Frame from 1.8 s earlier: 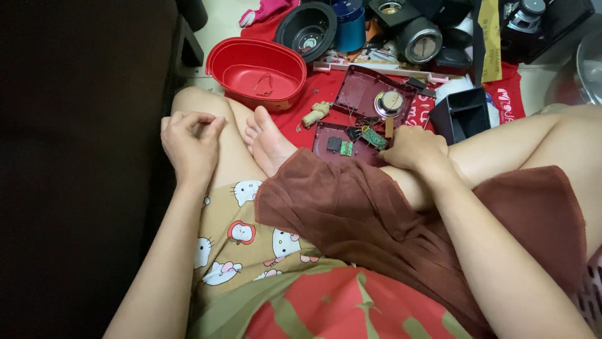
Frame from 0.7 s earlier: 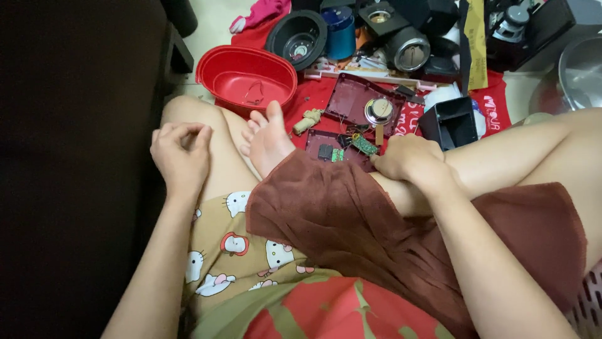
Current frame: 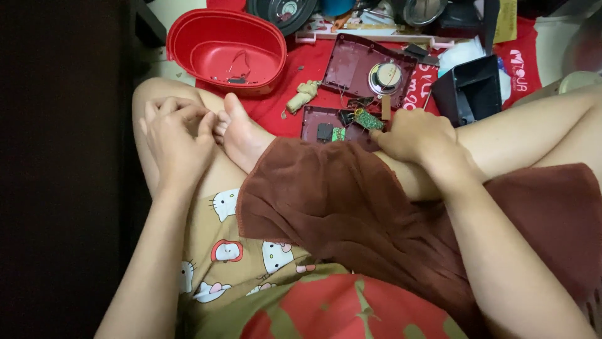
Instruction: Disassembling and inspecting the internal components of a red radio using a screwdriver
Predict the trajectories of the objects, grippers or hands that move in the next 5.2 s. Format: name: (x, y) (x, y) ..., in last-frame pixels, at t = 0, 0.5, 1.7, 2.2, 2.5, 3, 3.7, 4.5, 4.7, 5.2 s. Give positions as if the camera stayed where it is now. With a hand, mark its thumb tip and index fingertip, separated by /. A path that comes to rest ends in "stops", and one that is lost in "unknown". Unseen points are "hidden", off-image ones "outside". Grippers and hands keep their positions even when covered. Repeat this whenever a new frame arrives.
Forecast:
left hand: (213, 117)/(211, 121) (221, 130)/(217, 130) (225, 108)/(206, 103) (205, 101)/(194, 93) (203, 112)/(178, 88) (213, 125)/(183, 93) (212, 118)/(185, 95) (225, 105)/(212, 79) (328, 142)/(322, 126) (339, 153)/(326, 167)
right hand: (376, 134)/(400, 136) (375, 134)/(401, 140) (375, 138)/(399, 144) (376, 138)/(398, 142) (375, 141)/(396, 145) (377, 137)/(398, 144) (433, 149)/(468, 132) (448, 159)/(500, 148) (443, 134)/(486, 132) (388, 144)/(401, 143)

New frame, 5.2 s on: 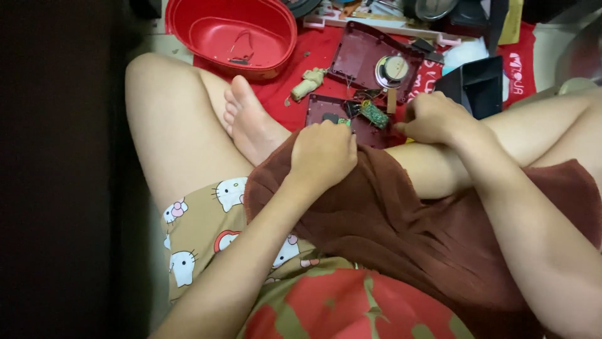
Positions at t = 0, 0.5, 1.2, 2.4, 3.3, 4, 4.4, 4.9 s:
dark red radio casing half with speaker: (375, 61) (375, 61) (375, 61) (375, 61) (374, 60) (374, 63) (361, 52) (352, 50)
dark red radio casing half with small module: (348, 121) (348, 121) (348, 121) (356, 125) (349, 125) (351, 124) (356, 115) (372, 116)
long green circuit board: (373, 114) (373, 114) (373, 114) (378, 106) (369, 112) (371, 110) (376, 97) (386, 93)
narrow brown circuit strip: (391, 101) (391, 101) (391, 101) hidden hidden hidden hidden (404, 67)
left hand: (352, 136)/(338, 150) (350, 154)/(341, 162) (347, 151)/(338, 158) (329, 109)/(327, 86) (335, 55)/(325, 58) (342, 47)/(327, 48) (336, 43)/(326, 43) (327, 55)/(315, 56)
right hand: (397, 128)/(408, 128) (408, 124)/(420, 129) (397, 129)/(404, 123) (379, 117)/(397, 99) (390, 126)/(398, 113) (397, 130)/(396, 127) (405, 117)/(409, 107) (418, 106)/(419, 88)

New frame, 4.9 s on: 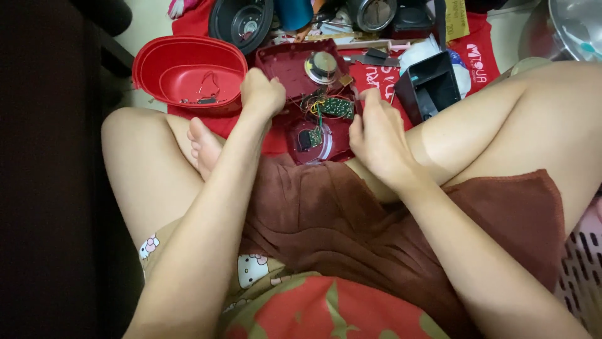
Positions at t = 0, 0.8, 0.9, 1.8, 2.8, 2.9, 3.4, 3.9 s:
dark red radio casing half with speaker: (303, 70) (270, 110) (267, 109) (274, 119) (276, 107) (277, 108) (277, 109) (280, 115)
dark red radio casing half with small module: (320, 134) (353, 79) (348, 88) (349, 114) (342, 114) stops
long green circuit board: (336, 107) (329, 77) (324, 86) (327, 113) (327, 113) (330, 111) (323, 100) (315, 100)
narrow brown circuit strip: (345, 81) (308, 88) (304, 91) hidden hidden hidden hidden (302, 76)
left hand: (276, 80)/(267, 82) (279, 137)/(266, 147) (277, 139)/(262, 150) (291, 153)/(294, 149) (283, 125)/(275, 101) (282, 125)/(277, 102) (284, 113)/(280, 102) (292, 99)/(298, 107)
right hand: (360, 118)/(360, 100) (376, 18)/(372, 21) (367, 29)/(360, 32) (345, 66)/(341, 73) (327, 123)/(303, 89) (328, 122)/(309, 99) (350, 85)/(342, 80) (350, 101)/(340, 98)

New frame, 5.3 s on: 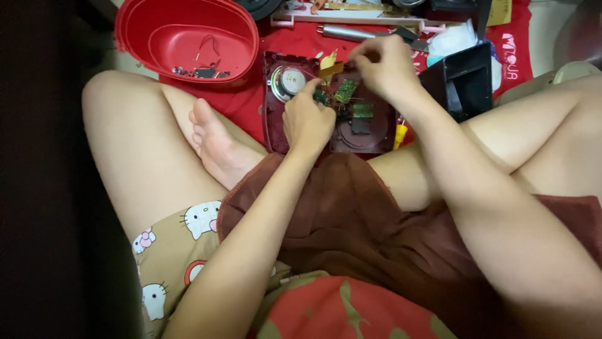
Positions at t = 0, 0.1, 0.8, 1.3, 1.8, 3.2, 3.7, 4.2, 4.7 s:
long green circuit board: (345, 91) (345, 91) (345, 91) (345, 91) (345, 91) (345, 91) (345, 91) (363, 71) (366, 61)
narrow brown circuit strip: (331, 70) (328, 75) (337, 73) (347, 71) (356, 72) hidden (344, 71) (349, 63) (346, 57)
square brown and green circuit board: (321, 96) (322, 96) (332, 97) (339, 99) (348, 88) hidden hidden (346, 95) (346, 95)
left hand: (317, 111)/(320, 81) (323, 110)/(320, 78) (323, 108)/(311, 93) (330, 105)/(331, 105) (336, 78)/(337, 73) (311, 76)/(314, 79) (310, 83)/(316, 83) (312, 78)/(317, 79) (325, 78)/(322, 67)
right hand: (359, 60)/(352, 56) (333, 65)/(334, 65) (330, 98)/(339, 92) (338, 89)/(340, 79) (358, 80)/(354, 72) (383, 94)/(387, 96) (380, 66)/(357, 65) (380, 73)/(373, 65) (379, 65)/(383, 45)

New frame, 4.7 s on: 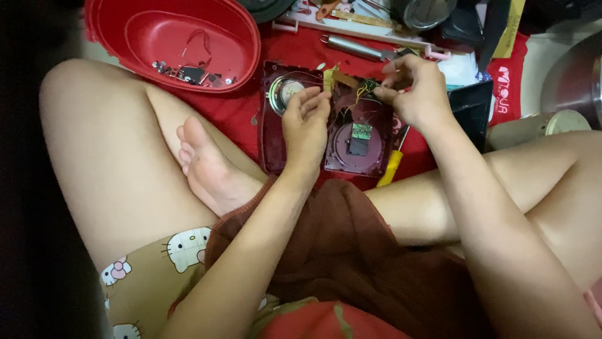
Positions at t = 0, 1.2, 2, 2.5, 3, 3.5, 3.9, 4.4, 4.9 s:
long green circuit board: (368, 89) (380, 101) (381, 110) (373, 114) (367, 132) (386, 113) (372, 113) stops
narrow brown circuit strip: (346, 80) (349, 85) (358, 90) (363, 93) hidden hidden hidden (347, 101) (347, 101)
square brown and green circuit board: (344, 122) (344, 122) (338, 105) (335, 107) (335, 92) (345, 115) (345, 115) (345, 115) hidden
left hand: (324, 103)/(320, 90) (324, 116)/(321, 106) (324, 116)/(330, 102) (323, 115)/(330, 103) (326, 115)/(327, 90) (324, 117)/(317, 90) (320, 120)/(311, 82) (304, 151)/(309, 129) (329, 140)/(324, 147)
right hand: (380, 93)/(387, 73) (395, 101)/(395, 93) (391, 116)/(392, 102) (388, 117)/(384, 105) (377, 142)/(380, 126) (397, 119)/(399, 113) (411, 89)/(409, 88) (416, 94)/(411, 100) (402, 98)/(398, 106)

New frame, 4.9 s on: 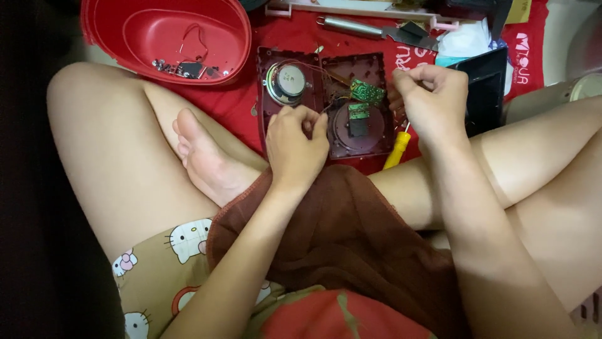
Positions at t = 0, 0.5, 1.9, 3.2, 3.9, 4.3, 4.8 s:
narrow brown circuit strip: (338, 77) (338, 77) hidden hidden hidden (334, 93) (340, 99)
square brown and green circuit board: hidden hidden (366, 75) (344, 79) (344, 99) (332, 115) hidden
left hand: (324, 121)/(319, 129) (317, 123)/(310, 103) (327, 114)/(329, 109) (320, 94)/(331, 95) (323, 91)/(326, 80) (319, 96)/(328, 89) (329, 126)/(332, 96)
right hand: (401, 71)/(396, 79) (352, 103)/(337, 68) (391, 80)/(382, 70) (344, 100)/(360, 96) (362, 109)/(356, 110) (353, 143)/(349, 131) (392, 94)/(390, 106)

